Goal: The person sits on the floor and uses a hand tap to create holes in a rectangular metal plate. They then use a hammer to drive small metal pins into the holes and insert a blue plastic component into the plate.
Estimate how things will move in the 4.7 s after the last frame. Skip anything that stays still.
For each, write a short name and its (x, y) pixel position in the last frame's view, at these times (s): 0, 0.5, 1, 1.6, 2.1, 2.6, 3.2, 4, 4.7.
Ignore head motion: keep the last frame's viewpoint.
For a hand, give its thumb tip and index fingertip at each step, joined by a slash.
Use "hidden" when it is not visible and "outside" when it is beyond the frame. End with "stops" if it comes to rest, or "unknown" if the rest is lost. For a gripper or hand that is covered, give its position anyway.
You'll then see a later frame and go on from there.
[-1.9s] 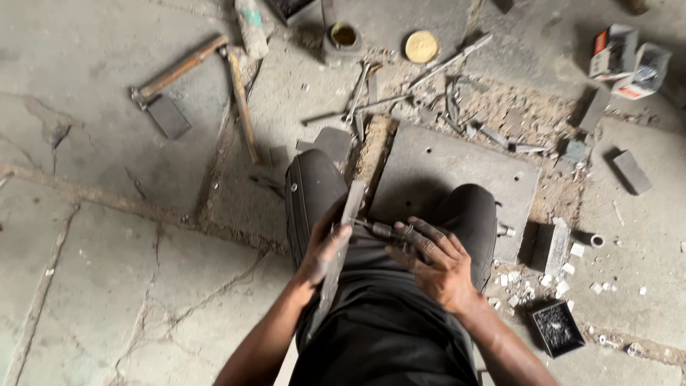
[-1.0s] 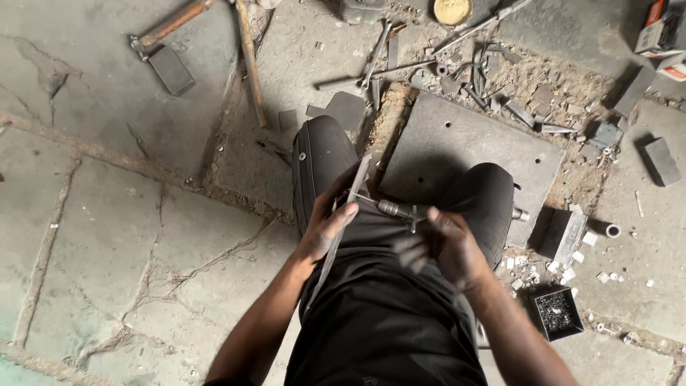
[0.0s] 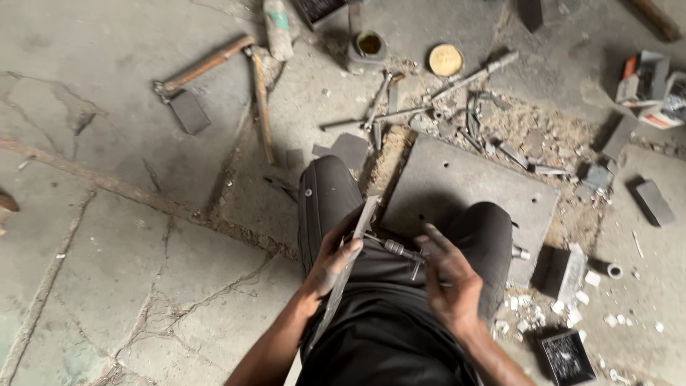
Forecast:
rectangular metal plate with holes: (343, 273) (347, 268) (350, 268) (346, 268) (345, 270) (368, 262) (367, 261) (363, 259) (338, 232)
T-handle tap wrench: (398, 250) (399, 249) (403, 249) (404, 245) (402, 246) (417, 262) (412, 271) (410, 254) (413, 284)
left hand: (362, 245)/(367, 205) (368, 249)/(372, 207) (374, 248)/(374, 207) (371, 243)/(372, 203) (371, 242)/(373, 204) (401, 278)/(394, 223) (403, 282)/(395, 226) (389, 269)/(386, 218) (276, 241)/(250, 213)
right hand: (434, 254)/(420, 238) (425, 254)/(405, 261) (424, 257)/(421, 234) (429, 259)/(425, 249) (423, 254)/(408, 235) (419, 272)/(415, 243) (421, 267)/(414, 253) (405, 266)/(407, 247) (392, 257)/(390, 250)

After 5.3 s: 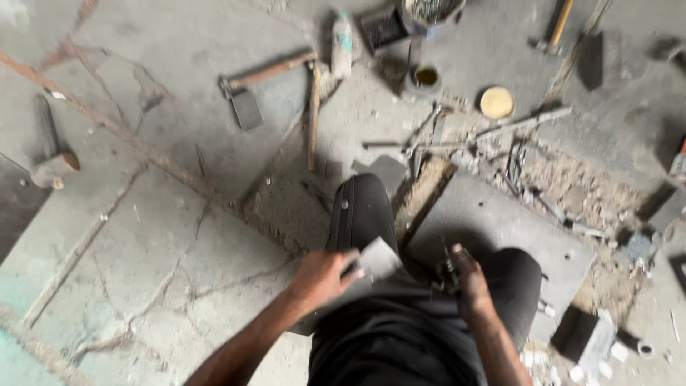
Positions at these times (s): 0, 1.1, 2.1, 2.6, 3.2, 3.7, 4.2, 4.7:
rectangular metal plate with holes: (341, 284) (334, 257) (345, 264) (346, 262) (346, 260) (345, 271) (352, 259) (419, 282)
T-handle tap wrench: (449, 270) (409, 301) (371, 297) (362, 287) (365, 287) (371, 296) (392, 281) (426, 312)
left hand: (362, 273)/(357, 257) (336, 229)/(329, 225) (349, 256)/(352, 237) (349, 256)/(355, 240) (347, 260)/(354, 246) (352, 262)/(352, 244) (361, 250)/(382, 237) (404, 315)/(431, 254)
right hand: (454, 247)/(441, 252) (398, 308)/(397, 287) (365, 293)/(359, 287) (357, 308)/(351, 296) (364, 315)/(362, 303) (373, 283)/(375, 291) (412, 298)/(401, 264) (417, 283)/(403, 272)

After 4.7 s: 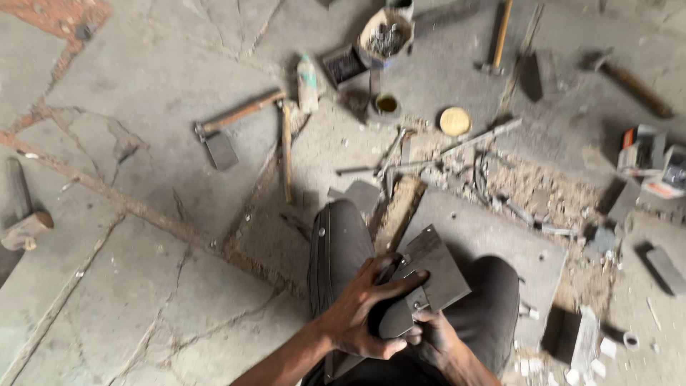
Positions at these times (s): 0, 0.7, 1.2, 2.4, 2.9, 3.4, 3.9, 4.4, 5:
rectangular metal plate with holes: (402, 300) (431, 278) (388, 280) (380, 284) (371, 278) (366, 277) (362, 278) (353, 278) (357, 283)
T-handle tap wrench: (416, 330) (422, 295) (425, 273) (423, 297) (409, 283) (407, 283) (401, 289) (396, 284) (389, 298)
left hand: (391, 335)/(409, 271) (418, 316)/(431, 267) (414, 305)/(416, 243) (384, 278)/(397, 234) (388, 282)/(390, 234) (378, 270)/(381, 224) (379, 279)/(377, 231) (363, 273)/(371, 240) (365, 291)/(374, 249)
right hand: (403, 301)/(389, 293) (441, 263)/(428, 257) (448, 267)/(448, 254) (446, 317)/(442, 296) (435, 306)/(434, 282) (439, 294)/(437, 268) (437, 284)/(427, 282) (417, 317)/(425, 274) (410, 320)/(408, 293)

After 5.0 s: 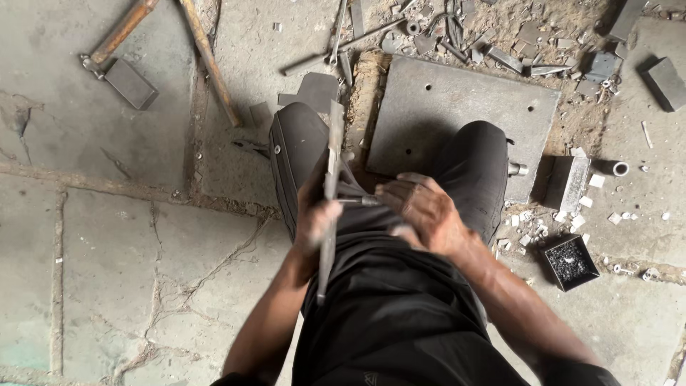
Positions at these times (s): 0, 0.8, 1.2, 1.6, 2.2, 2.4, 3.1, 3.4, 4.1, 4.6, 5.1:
rectangular metal plate with holes: (330, 198) (336, 202) (338, 200) (325, 194) (324, 195) (363, 197) (328, 204) (322, 200) (328, 203) stops
T-handle tap wrench: (371, 200) (372, 199) (378, 199) (369, 196) (366, 199) (384, 213) (369, 204) (364, 200) (369, 203) (376, 202) (376, 201)
left hand: (341, 204)/(341, 155) (352, 209)/(340, 155) (347, 214)/(341, 155) (329, 199)/(337, 145) (330, 198)/(337, 150) (359, 235)/(357, 169) (331, 196)/(332, 149) (323, 195)/(328, 148) (328, 198)/(332, 149) (332, 194)/(338, 149) (338, 195)/(341, 148)
right hand: (396, 216)/(390, 189) (407, 189)/(397, 181) (406, 171)/(404, 177) (400, 197)/(396, 172) (394, 179)/(397, 189) (392, 189)/(377, 203) (388, 212)/(366, 196) (392, 214)/(382, 187) (398, 207)/(385, 196) (404, 200)/(396, 183) (401, 201)/(395, 177)

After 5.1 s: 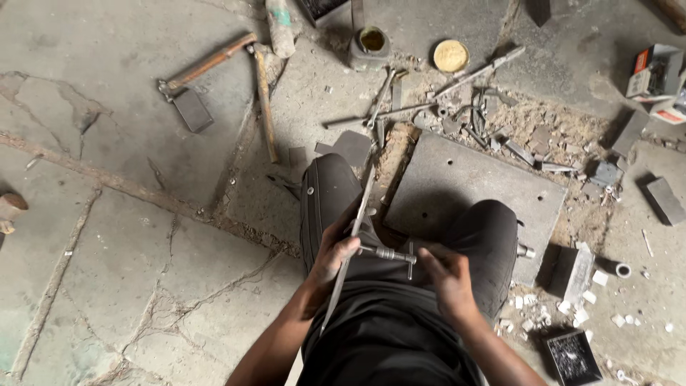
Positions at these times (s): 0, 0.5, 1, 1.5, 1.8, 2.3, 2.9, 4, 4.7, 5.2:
rectangular metal plate with holes: (349, 249) (353, 253) (353, 253) (352, 250) (352, 253) (346, 250) (348, 253) (336, 253) (312, 248) (306, 261)
T-handle tap wrench: (388, 254) (391, 255) (393, 257) (390, 256) (391, 259) (386, 259) (385, 260) (378, 272) (384, 271) (368, 250)
left hand: (357, 240)/(366, 199) (363, 243)/(366, 200) (364, 243)/(374, 204) (361, 240)/(368, 202) (364, 245)/(371, 206) (356, 241)/(363, 202) (358, 243)/(358, 202) (336, 241)/(351, 212) (302, 237)/(332, 224) (309, 254)/(303, 233)
right hand: (413, 259)/(409, 235) (422, 261)/(397, 255) (404, 273)/(396, 242) (423, 260)/(405, 250) (411, 262)/(400, 230) (415, 254)/(399, 242) (408, 268)/(385, 258) (396, 294)/(373, 281) (406, 289)/(383, 277) (378, 257)/(369, 242)

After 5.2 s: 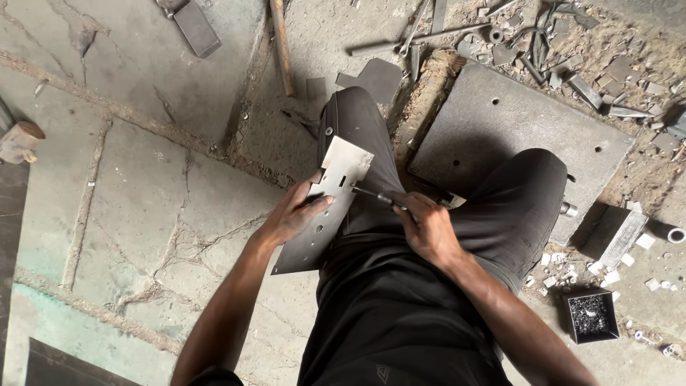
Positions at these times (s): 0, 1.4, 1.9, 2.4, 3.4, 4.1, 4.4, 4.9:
rectangular metal plate with holes: (324, 206) (333, 222) (336, 217) (335, 225) (335, 214) (338, 205) (336, 216) (332, 210)
T-handle tap wrench: (390, 199) (372, 207) (383, 204) (384, 215) (378, 198) (382, 191) (377, 199) (385, 192)
left hand: (326, 200)/(321, 176) (331, 223)/(334, 186) (341, 221)/(334, 190) (336, 220)/(331, 192) (338, 216)/(334, 187) (342, 212)/(336, 181) (343, 208)/(336, 175) (343, 196)/(337, 158)
right hand: (400, 207)/(392, 191) (384, 235)/(360, 213) (396, 226)/(383, 192) (384, 215)/(374, 196) (398, 224)/(375, 199) (399, 214)/(381, 189) (375, 214)/(366, 211) (416, 190)/(408, 168)

